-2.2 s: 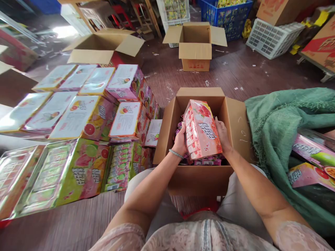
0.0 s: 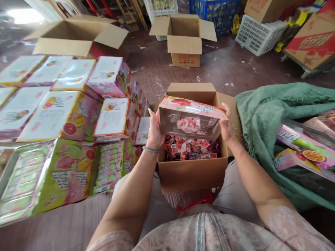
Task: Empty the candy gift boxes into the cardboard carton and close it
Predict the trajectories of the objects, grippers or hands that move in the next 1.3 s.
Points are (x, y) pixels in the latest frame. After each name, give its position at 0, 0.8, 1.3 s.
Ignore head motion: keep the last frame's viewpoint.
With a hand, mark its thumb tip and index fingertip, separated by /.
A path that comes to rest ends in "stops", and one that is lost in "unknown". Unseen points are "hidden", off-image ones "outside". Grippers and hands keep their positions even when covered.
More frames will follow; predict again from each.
pink and orange candy gift box: (191, 119) (202, 117) outside
left hand: (148, 107)/(162, 102) (168, 107)/(186, 108) (244, 134)/(237, 129)
right hand: (221, 121)/(217, 104) (227, 119)/(237, 106) outside

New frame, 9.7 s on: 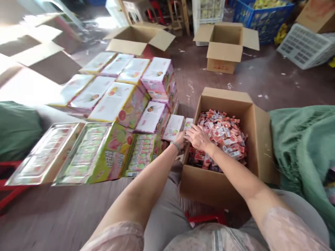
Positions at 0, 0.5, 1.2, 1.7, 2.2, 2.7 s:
green candy gift box with clear tray: (174, 128) (174, 128) (173, 130) (174, 130) (185, 116) (207, 138)
left hand: (186, 129)/(190, 134) (185, 124)/(180, 123) (188, 124)/(183, 119) (184, 125)/(179, 117) unknown
right hand: (187, 138)/(187, 136) (179, 143)/(185, 144) (178, 143)/(184, 145) (179, 143)/(183, 144) (203, 137)/(199, 136) (234, 138)/(223, 138)

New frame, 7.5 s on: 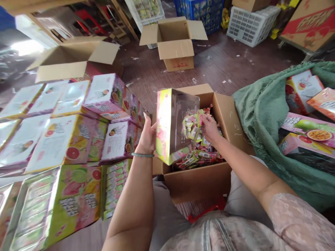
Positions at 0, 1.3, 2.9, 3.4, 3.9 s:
green candy gift box with clear tray: (176, 125) (143, 131) (184, 126) outside hidden
left hand: (149, 114)/(164, 114) (128, 123)/(128, 118) (184, 129)/(177, 122) unknown
right hand: (199, 112)/(202, 120) (189, 134)/(190, 134) (200, 136)/(206, 114) outside unknown

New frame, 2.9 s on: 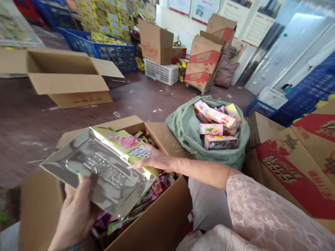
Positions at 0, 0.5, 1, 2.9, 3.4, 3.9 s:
green candy gift box with clear tray: (102, 171) (204, 91) hidden hidden hidden hidden
green candy gift box with white flap: hidden hidden hidden (59, 225) (68, 222) (64, 225)
right hand: (127, 170)/(134, 146) (213, 99)/(207, 89) unknown

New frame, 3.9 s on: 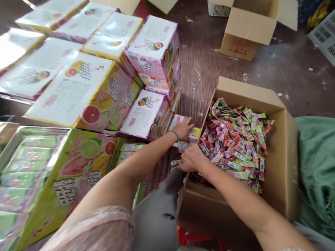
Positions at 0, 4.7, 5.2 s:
green candy gift box with white flap: (186, 132) (223, 135) (239, 149)
left hand: (188, 141)/(192, 128) (226, 133)/(237, 138) unknown
right hand: (177, 161)/(184, 159) (299, 176)/(264, 166) (293, 186)/(260, 147)

